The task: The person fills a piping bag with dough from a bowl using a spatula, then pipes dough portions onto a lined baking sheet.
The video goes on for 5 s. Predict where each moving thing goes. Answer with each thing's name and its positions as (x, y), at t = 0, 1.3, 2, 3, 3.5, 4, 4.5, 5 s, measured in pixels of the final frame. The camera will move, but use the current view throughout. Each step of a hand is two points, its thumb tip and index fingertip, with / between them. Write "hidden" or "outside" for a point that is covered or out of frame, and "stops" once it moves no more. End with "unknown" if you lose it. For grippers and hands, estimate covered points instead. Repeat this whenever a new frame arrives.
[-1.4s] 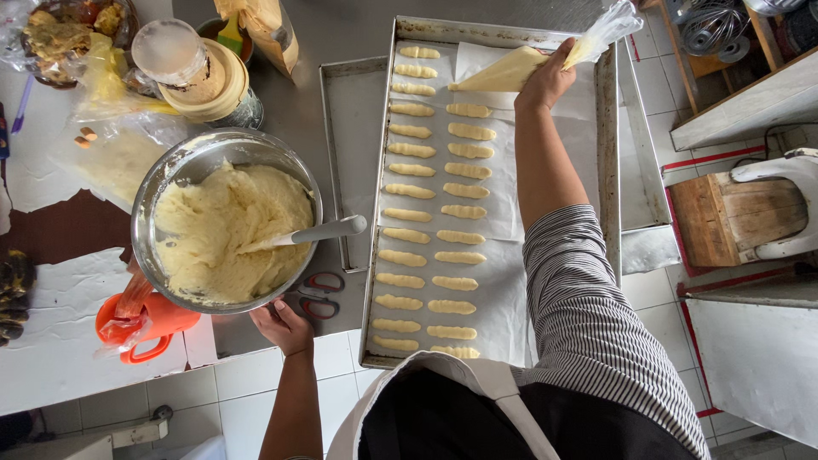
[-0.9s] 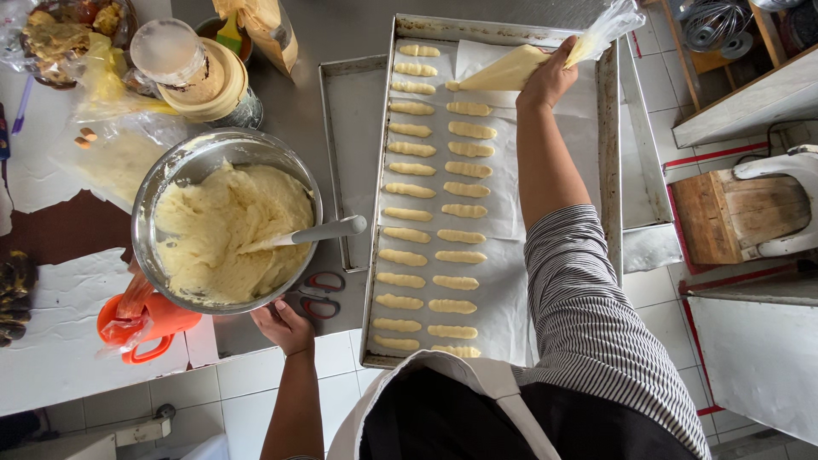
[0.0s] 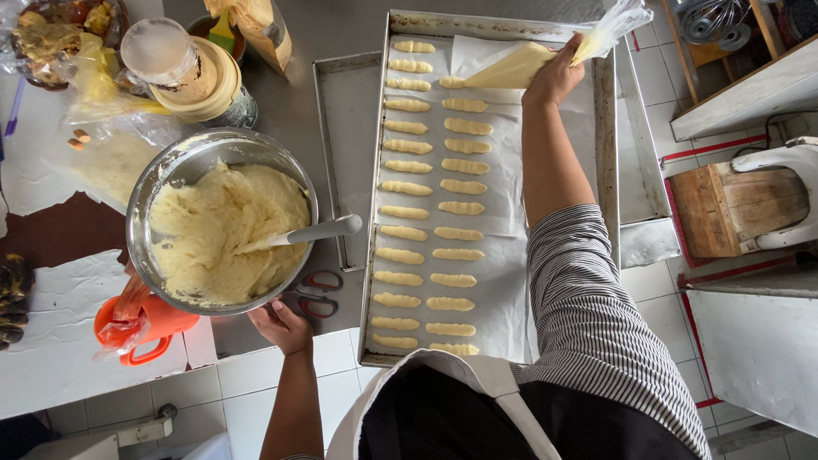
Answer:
clear piping bag filled with dough: (530, 65) (545, 69) (534, 44) (521, 44) (523, 45) (528, 45) (534, 47) (540, 49)
right hand: (581, 38)/(562, 41) (597, 43)/(576, 50) (585, 23)/(569, 23) (567, 16)/(547, 19) (569, 17)/(551, 20) (573, 18)/(554, 23) (580, 20)/(561, 26) (586, 24)/(567, 31)

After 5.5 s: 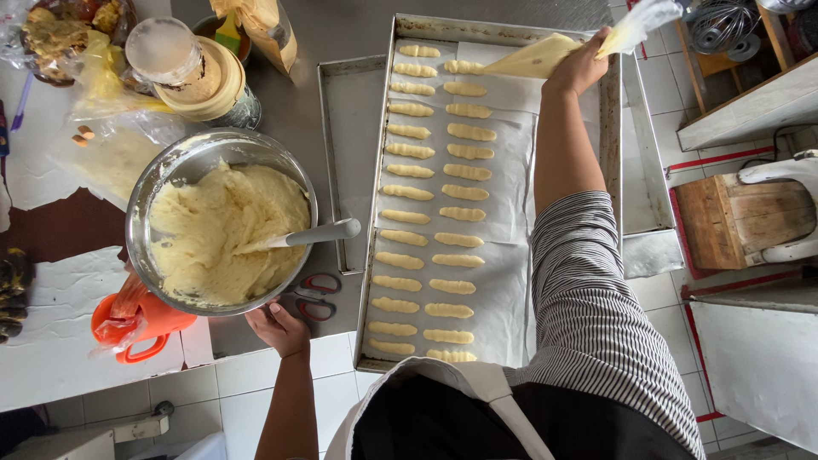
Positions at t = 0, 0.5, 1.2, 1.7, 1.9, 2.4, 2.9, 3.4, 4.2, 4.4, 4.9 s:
clear piping bag filled with dough: (559, 52) (620, 84) (613, 290) (579, 327) (581, 335) (583, 350) (583, 349) (584, 354) stops
parchment-lined metal baking sheet: (492, 195) (492, 195) (485, 199) (490, 268) (499, 297) stops
left hand: (274, 302)/(272, 295) (297, 308)/(290, 302) (410, 336)/(409, 334) (411, 355)/(402, 335) (365, 355)/(357, 338) (332, 350)/(325, 332) (332, 358)/(324, 339) (330, 361)/(321, 343) (324, 362)/(316, 346) stops
right hand: (610, 30)/(592, 34) (667, 81)/(653, 57) (685, 297)/(653, 286) (635, 321)/(603, 325) (635, 327)/(604, 331) (637, 346)/(606, 348) (635, 341)/(606, 346) (638, 347)/(609, 351) (641, 348)/(611, 353) stops

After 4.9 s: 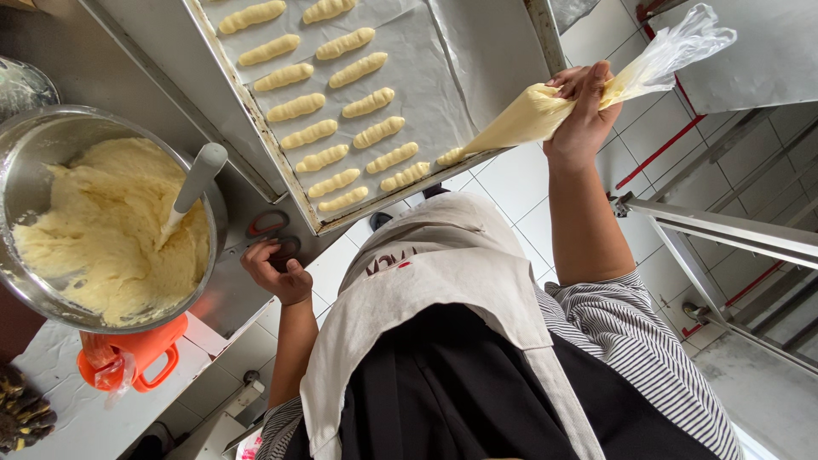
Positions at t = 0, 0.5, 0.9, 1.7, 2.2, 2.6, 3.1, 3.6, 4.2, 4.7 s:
clear piping bag filled with dough: (547, 109) (550, 107) (555, 108) (568, 106) (576, 98) (549, 97) (526, 94) (525, 92) (532, 89) (541, 87)
left hand: (290, 258)/(278, 248) (288, 258)/(278, 249) (288, 260)/(277, 251) (289, 261)/(276, 252) (291, 261)/(276, 251) (278, 246)/(271, 243) (284, 243)/(276, 241) stops
right hand: (605, 68)/(574, 93) (607, 67)/(579, 93) (614, 68)/(585, 93) (628, 65)/(599, 90) (644, 56)/(615, 83) (624, 47)/(592, 75) (583, 47)/(555, 79) (580, 44)/(552, 76) (589, 41)/(557, 75) (600, 39)/(568, 73)

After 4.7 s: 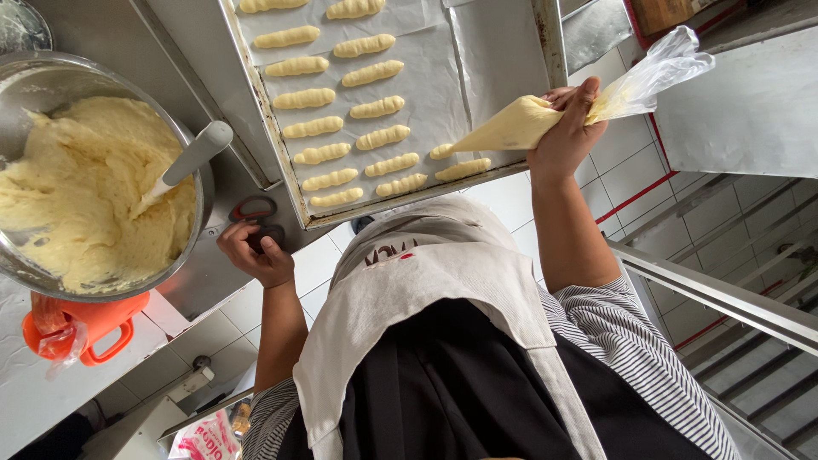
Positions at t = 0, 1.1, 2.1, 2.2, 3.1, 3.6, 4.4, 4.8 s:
clear piping bag filled with dough: (537, 119) (547, 120) (548, 119) (548, 119) (569, 113) (581, 71) (505, 97) (506, 97)
right hand: (597, 84)/(563, 110) (614, 83)/(581, 113) (614, 80)/(583, 110) (614, 79)/(583, 109) (649, 79)/(612, 100) (645, 35)/(633, 23) (575, 59)/(540, 82) (573, 55)/(541, 83)

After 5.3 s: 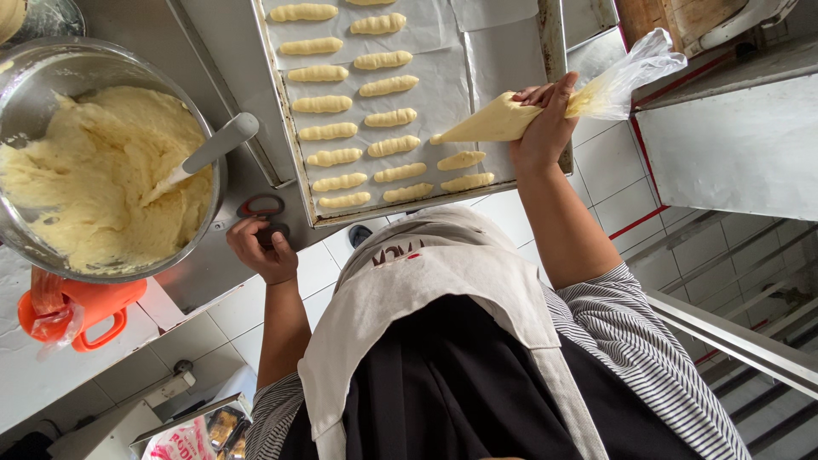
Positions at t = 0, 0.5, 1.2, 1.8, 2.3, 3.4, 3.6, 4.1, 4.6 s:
clear piping bag filled with dough: (516, 114) (520, 116) (523, 117) (528, 116) (535, 117) (547, 116) (547, 116) (566, 107) (510, 84)
right hand: (577, 79)/(551, 104) (579, 79)/(552, 109) (581, 76)/(554, 108) (588, 76)/(562, 105) (595, 79)/(567, 103) (612, 77)/(585, 110) (612, 77)/(585, 108) (644, 77)/(609, 96) (570, 33)/(544, 70)

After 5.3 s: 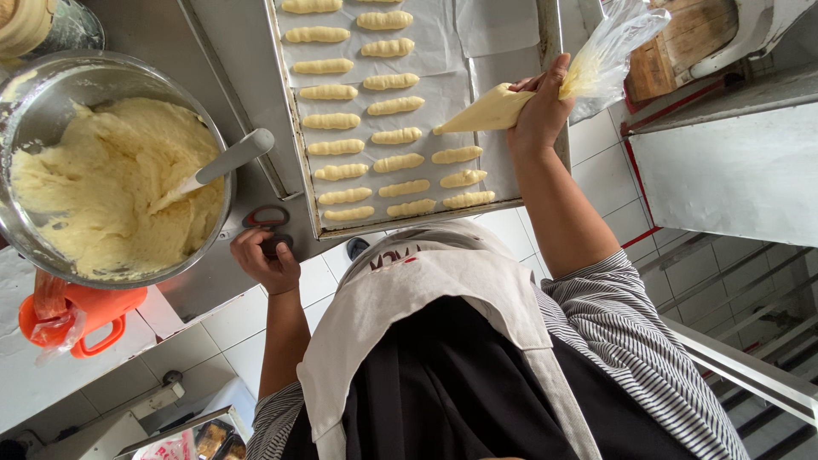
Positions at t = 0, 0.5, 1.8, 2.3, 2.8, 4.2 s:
clear piping bag filled with dough: (513, 105) (514, 106) (525, 107) (530, 107) (537, 107) (550, 103)
right hand: (568, 58)/(543, 94) (570, 58)/(546, 88) (581, 60)/(560, 79) (586, 60)/(566, 78) (597, 60)/(574, 78) (616, 59)/(591, 76)

